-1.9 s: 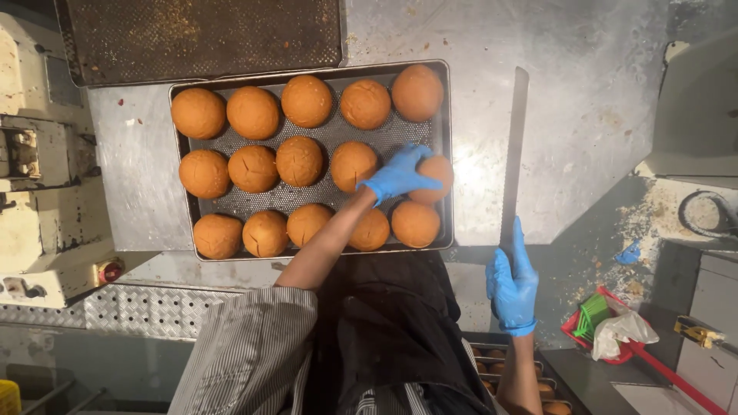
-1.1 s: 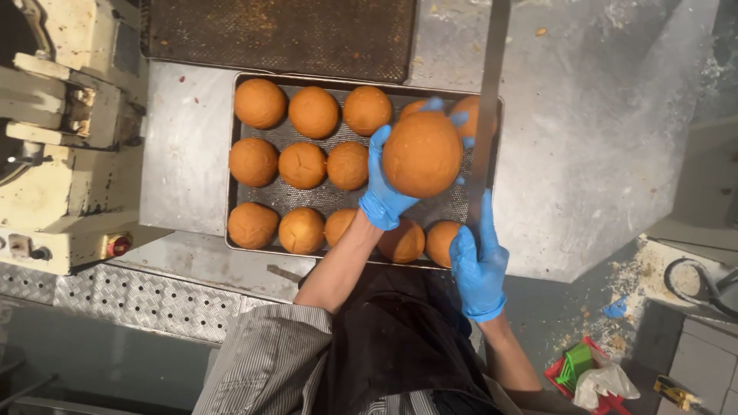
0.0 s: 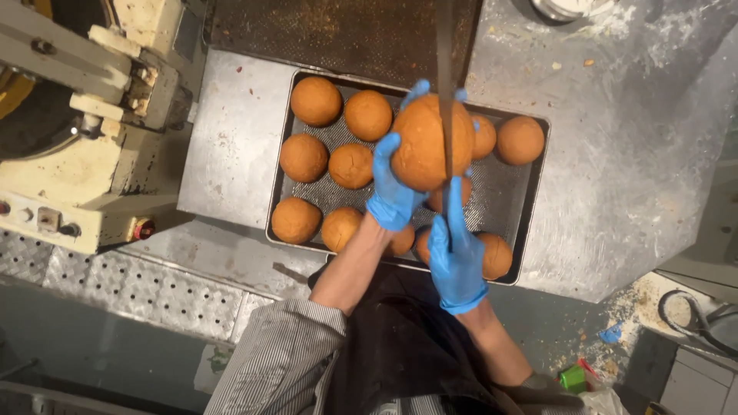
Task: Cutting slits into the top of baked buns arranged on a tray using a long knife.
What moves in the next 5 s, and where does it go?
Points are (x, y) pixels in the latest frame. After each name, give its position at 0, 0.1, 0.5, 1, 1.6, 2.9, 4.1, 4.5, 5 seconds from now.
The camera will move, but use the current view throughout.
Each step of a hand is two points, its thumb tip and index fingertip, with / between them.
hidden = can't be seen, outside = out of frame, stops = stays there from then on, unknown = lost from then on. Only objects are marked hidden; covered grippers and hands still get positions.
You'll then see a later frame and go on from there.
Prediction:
long serrated knife: (446, 127) (434, 156) (421, 168) (425, 121) (463, 226) (411, 175) (395, 136) (437, 239) (427, 119)
round baked bun: (432, 142) (419, 135) (408, 129) (427, 139) (355, 104) (389, 140) (397, 129) (347, 96) (394, 125)
left hand: (392, 137)/(428, 119) (377, 130)/(407, 92) (364, 126)/(394, 80) (383, 136)/(418, 120) (310, 100)/(334, 70) (339, 129)/(373, 94) (345, 124)/(383, 100) (302, 94)/(329, 64) (352, 123)/(380, 84)
right hand: (436, 225)/(452, 189) (433, 245)/(446, 212) (425, 246)/(436, 212) (418, 225)/(426, 189) (460, 278)/(468, 247) (415, 249)/(425, 214) (407, 230)/(413, 191) (456, 302)/(459, 269) (426, 222)/(439, 181)

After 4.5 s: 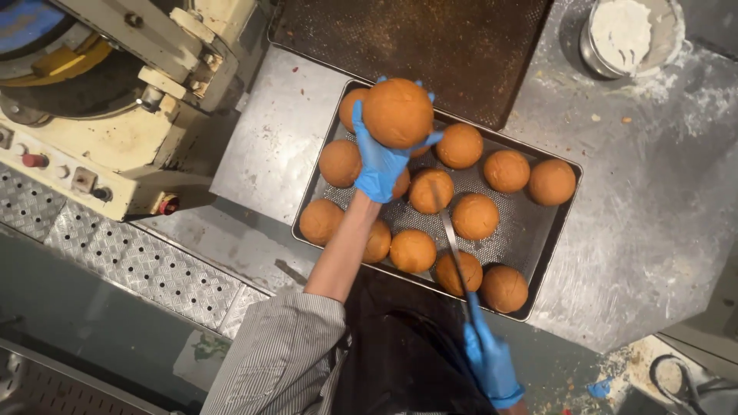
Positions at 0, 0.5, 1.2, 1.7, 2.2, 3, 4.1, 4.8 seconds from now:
long serrated knife: (457, 263) (477, 148) (462, 181) (465, 127) (475, 197) (513, 230) (683, 314) (665, 211)
round baked bun: (398, 113) (445, 148) (445, 152) (459, 154) (481, 156) (561, 144) (535, 247) (535, 247)
round baked bun: (551, 182) (551, 182) (551, 182) (551, 182) (551, 182) (551, 182) (550, 176) (610, 185)
left hand: (356, 104)/(387, 80) (405, 139)/(435, 107) (405, 147)/(428, 113) (413, 147)/(439, 117) (431, 145)/(460, 110) (517, 122)/(536, 101) (569, 179)/(550, 151) (577, 151)/(622, 162)
right hand: (467, 328)/(475, 296) (460, 245)/(478, 208) (453, 258)/(468, 221) (449, 228)/(465, 197) (464, 267)/(484, 237) (505, 313)/(524, 282) (633, 361)/(662, 346) (616, 290)/(644, 265)

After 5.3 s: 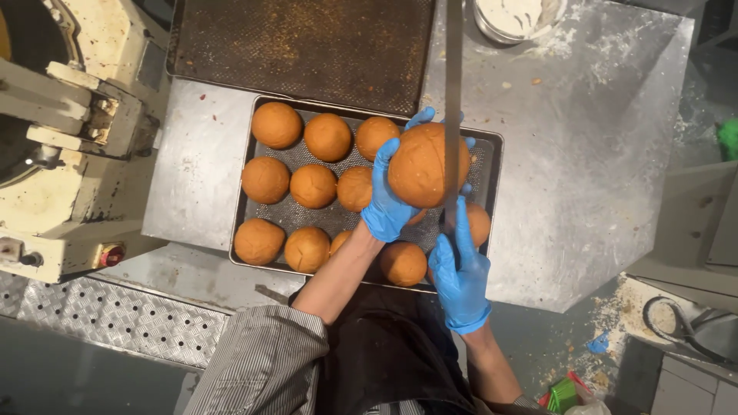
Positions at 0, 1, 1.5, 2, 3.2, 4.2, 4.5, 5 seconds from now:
long serrated knife: (452, 138) (371, 172) (357, 200) (344, 139) (357, 138) (361, 188) (359, 201) (350, 164)
round baked bun: (428, 165) (357, 158) (346, 160) (349, 154) (348, 163) (336, 161) (326, 158) (339, 163)
left hand: (390, 143)/(432, 115) (314, 162)/(350, 134) (302, 165)/(340, 132) (302, 160)/(342, 135) (305, 151)/(333, 121) (289, 161)/(321, 121) (274, 157)/(317, 116) (289, 164)/(328, 127)
right hand: (440, 241)/(462, 202) (378, 260)/(389, 225) (367, 273)/(371, 241) (362, 244)/(369, 206) (366, 237)/(374, 200) (367, 267)/(374, 235) (371, 270)/(376, 235) (364, 256)/(367, 220)

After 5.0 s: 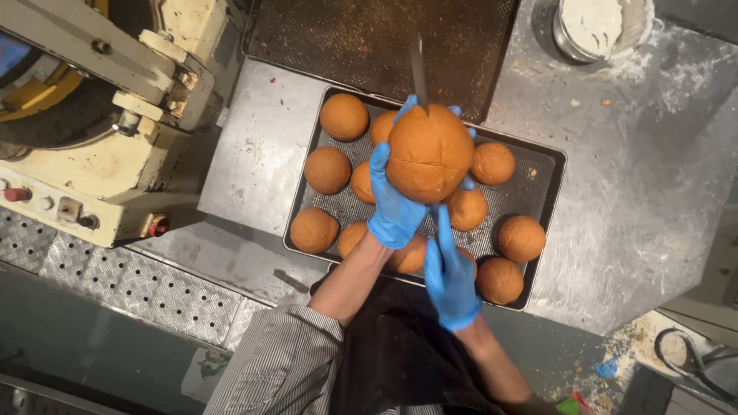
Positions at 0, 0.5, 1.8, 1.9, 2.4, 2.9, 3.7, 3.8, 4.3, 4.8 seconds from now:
long serrated knife: (431, 156) (424, 171) (432, 172) (434, 181) (437, 131) (427, 181) (497, 219) (508, 241) (631, 289) (633, 255)
round baked bun: (429, 152) (423, 142) (409, 143) (414, 148) (431, 147) (428, 143) (570, 135) (580, 134) (557, 169) (549, 172)
left hand: (381, 146)/(417, 115) (372, 132)/(400, 98) (369, 132)/(397, 103) (372, 137)/(399, 107) (384, 137)/(413, 109) (367, 131)/(404, 92) (491, 115)/(515, 88) (512, 112)/(533, 93) (537, 166)/(525, 146) (499, 169)/(493, 144)
right hand: (430, 250)/(441, 215) (429, 249)/(441, 215) (432, 256)/(445, 218) (432, 261)/(446, 223) (431, 238)/(440, 207) (426, 259)/(439, 228) (487, 288)/(505, 257) (501, 326)/(517, 296) (595, 344)/(621, 324) (599, 310)/(622, 289)

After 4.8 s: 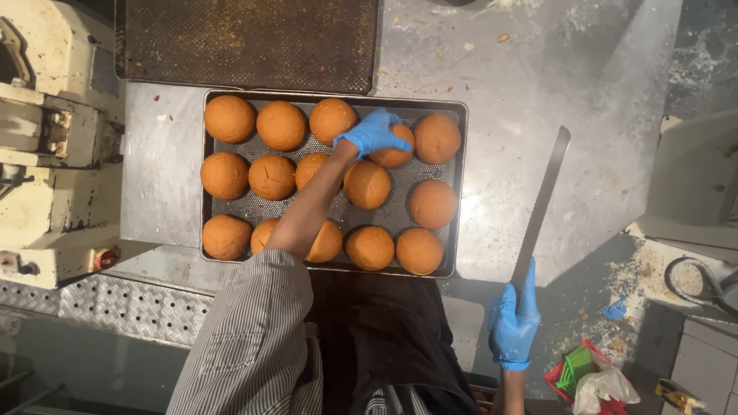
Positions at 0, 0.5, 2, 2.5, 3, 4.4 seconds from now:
long serrated knife: (536, 221) (464, 152) (296, 155) (277, 206) (267, 157) (267, 148)
round baked bun: (392, 144) (366, 149) (208, 183) (177, 191) (172, 196) (220, 190)
left hand: (407, 150)/(402, 123) (333, 116)/(378, 108) (203, 168)/(229, 118) (182, 193)/(199, 124) (170, 191)/(209, 119) (207, 178)/(239, 135)
right hand: (506, 287)/(531, 260) (445, 247)/(467, 214) (315, 259)/(322, 220) (302, 285)/(301, 251) (294, 255)/(293, 219) (294, 251)/(298, 207)

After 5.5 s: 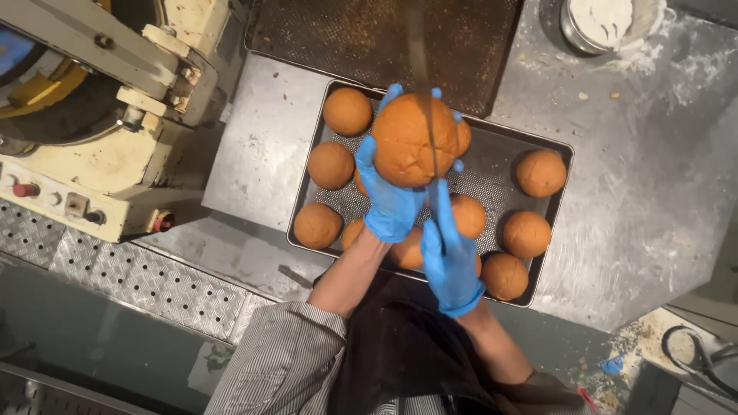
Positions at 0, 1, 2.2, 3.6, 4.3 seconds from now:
long serrated knife: (429, 129) (405, 150) (433, 137) (421, 144) (493, 242)
round baked bun: (414, 139) (397, 134) (404, 140) (416, 132) (488, 126)
left hand: (366, 139)/(397, 91) (341, 138)/(375, 87) (365, 134)/(395, 101) (365, 126)/(402, 91) (459, 105)/(476, 84)
right hand: (428, 234)/(440, 197) (419, 241)/(426, 204) (431, 240)/(446, 202) (425, 237)/(438, 199) (503, 330)/(514, 293)

